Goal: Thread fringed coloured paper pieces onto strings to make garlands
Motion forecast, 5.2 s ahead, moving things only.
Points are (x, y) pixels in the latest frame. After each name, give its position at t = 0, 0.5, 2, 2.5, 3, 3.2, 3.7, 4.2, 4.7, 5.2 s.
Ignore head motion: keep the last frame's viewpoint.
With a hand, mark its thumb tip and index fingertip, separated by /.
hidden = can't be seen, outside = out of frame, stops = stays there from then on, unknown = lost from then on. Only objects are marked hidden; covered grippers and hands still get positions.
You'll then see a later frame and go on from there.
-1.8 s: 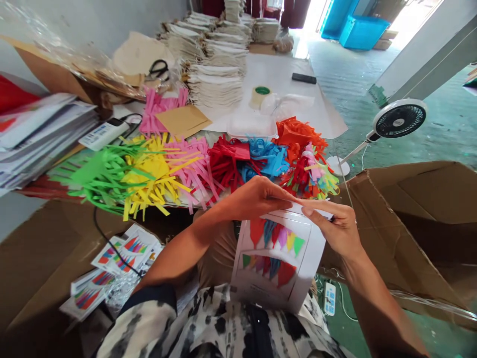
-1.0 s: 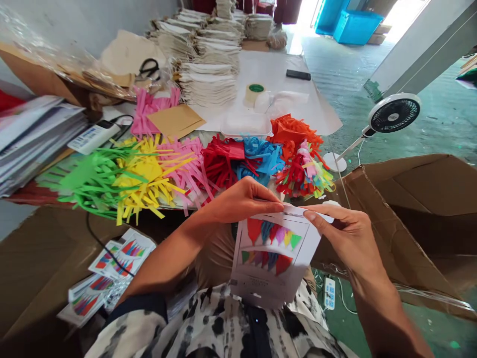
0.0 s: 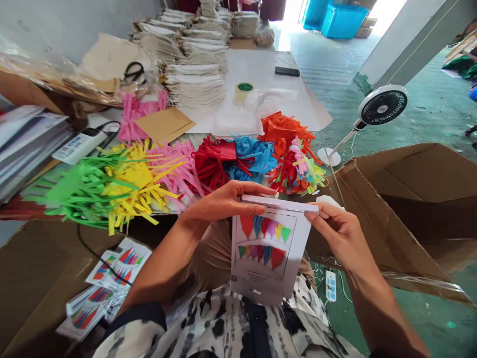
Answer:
white printed tassel garland packaging envelope: (268, 250) (268, 250) (286, 190) (270, 185) (265, 186) (274, 191) (302, 210) (290, 213) stops
left hand: (269, 209)/(276, 198) (264, 196)/(273, 186) (253, 183)/(251, 171) (238, 179)/(261, 170) (243, 194)/(256, 178) (269, 209)/(269, 182) (266, 190)/(259, 157) (301, 207)/(291, 206) (302, 203)/(292, 204) (307, 205)/(297, 204)
right hand: (307, 213)/(298, 210) (305, 213)/(301, 214) (335, 220)/(347, 187) (318, 217)/(314, 204) (293, 236)/(292, 216) (288, 245)/(302, 207) (316, 227)/(297, 216) (340, 207)/(343, 184) (335, 202)/(331, 199) (330, 203)/(334, 205)

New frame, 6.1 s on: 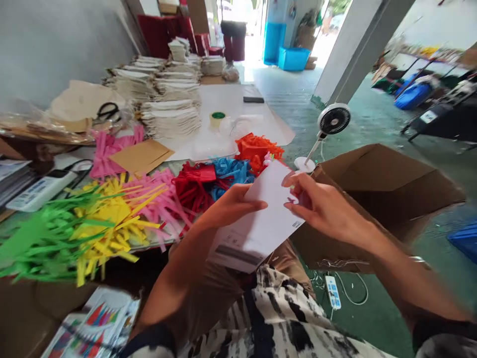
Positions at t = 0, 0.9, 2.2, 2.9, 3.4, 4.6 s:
white printed tassel garland packaging envelope: (261, 217) (260, 219) (276, 214) (277, 239) (279, 214) (279, 230)
left hand: (268, 208)/(265, 207) (260, 203)/(257, 197) (269, 204)/(265, 188) (274, 209)/(275, 204) (275, 229)/(266, 186) (273, 225)/(263, 191)
right hand: (284, 207)/(284, 192) (294, 190)/(291, 190) (281, 201)/(279, 193) (276, 203)/(273, 201) (283, 206)/(279, 202) (279, 212)/(287, 213)

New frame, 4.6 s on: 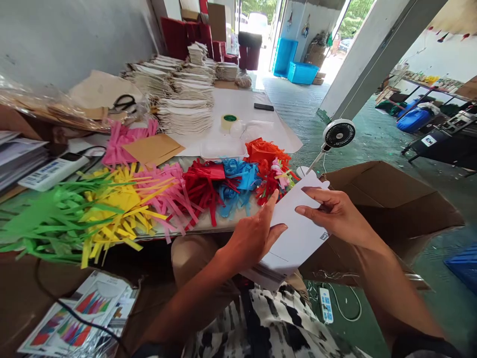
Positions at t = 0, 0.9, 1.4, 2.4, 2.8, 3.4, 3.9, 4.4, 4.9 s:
white printed tassel garland packaging envelope: (291, 231) (289, 245) (285, 258) (283, 245) (274, 220) (272, 207) (278, 210) (271, 217) (281, 212)
left hand: (284, 226)/(276, 191) (276, 223)/(281, 194) (274, 227)/(286, 214) (279, 215)/(264, 232) (241, 193)/(243, 212) (238, 201)/(245, 214) unknown
right hand: (295, 212)/(301, 214) (295, 204)/(293, 187) (294, 207)/(290, 209) (283, 207)/(279, 208) (319, 198)/(316, 173) (306, 214)/(308, 205) (307, 207)/(301, 189) (295, 206)/(293, 191) (309, 205)/(320, 186)

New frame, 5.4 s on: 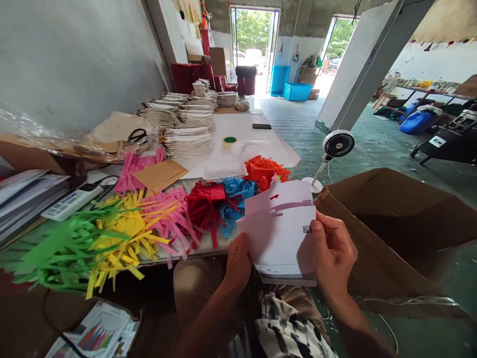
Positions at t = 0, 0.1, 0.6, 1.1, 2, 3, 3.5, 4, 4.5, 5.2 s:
white printed tassel garland packaging envelope: (279, 231) (281, 231) (283, 232) (279, 232) (280, 231) (279, 239) (282, 233) (285, 234) (280, 235) (273, 247)
left hand: (243, 231)/(254, 237) (244, 231)/(255, 233) (246, 227)/(244, 220) (247, 225)/(239, 228) (247, 229)/(241, 232) (247, 220)/(240, 224) (248, 221)/(240, 221) (252, 224)/(243, 223) (248, 219)/(240, 214) (244, 228)/(237, 226)
right hand: (315, 224)/(312, 215) (317, 225)/(314, 217) (323, 224)/(324, 221) (317, 226)/(318, 225) (314, 217)/(315, 220) (309, 221)/(314, 217) (315, 218)/(315, 217) (318, 220)/(322, 222) (311, 220)/(317, 205) (301, 233)/(299, 227)

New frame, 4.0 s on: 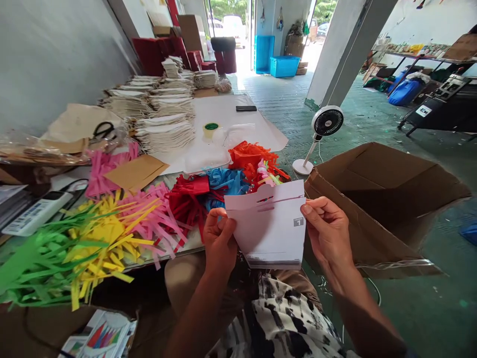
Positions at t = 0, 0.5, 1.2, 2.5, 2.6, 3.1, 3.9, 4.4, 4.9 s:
white printed tassel garland packaging envelope: (268, 225) (263, 226) (258, 238) (280, 317) (279, 319) (280, 326) (282, 331) (284, 321) (285, 324)
left hand: (233, 218)/(225, 217) (229, 213)/(221, 207) (224, 223)/(218, 221) (249, 279)/(250, 264) (250, 281)/(250, 264) (250, 283)/(256, 276) (259, 294)/(258, 277) (265, 290)/(267, 264) (284, 304)/(280, 279)
right hand: (302, 207)/(306, 208) (295, 206)/(301, 190) (285, 221)/(284, 214) (298, 271)/(292, 260) (296, 269)/(288, 255) (295, 264)/(290, 262) (297, 277)/(295, 268) (296, 273)/(289, 258) (292, 287)/(279, 272)

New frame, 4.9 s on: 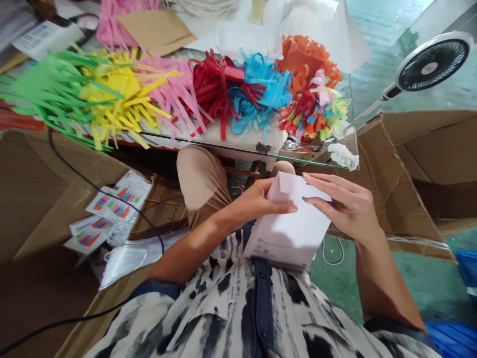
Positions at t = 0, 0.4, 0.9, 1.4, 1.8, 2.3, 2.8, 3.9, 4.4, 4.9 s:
white printed tassel garland packaging envelope: (288, 223) (289, 217) (281, 213) (289, 202) (302, 212) (298, 223) (292, 217) (282, 203) (280, 209) (282, 212)
left hand: (297, 206)/(296, 192) (299, 202)/(298, 186) (300, 206)/(301, 199) (305, 232)/(337, 221) (319, 258)/(334, 255) (304, 249)/(348, 246) (270, 224)/(318, 168) (303, 165)/(304, 174) (294, 168)/(297, 181) (285, 169)/(292, 179)
right hand: (307, 202)/(305, 178) (318, 197)/(310, 182) (308, 202)/(308, 200) (324, 217)/(327, 213) (336, 235)/(339, 240) (339, 233)/(335, 234) (325, 215)/(326, 201) (315, 185)/(316, 162) (304, 191)/(315, 157) (315, 190)/(317, 197)

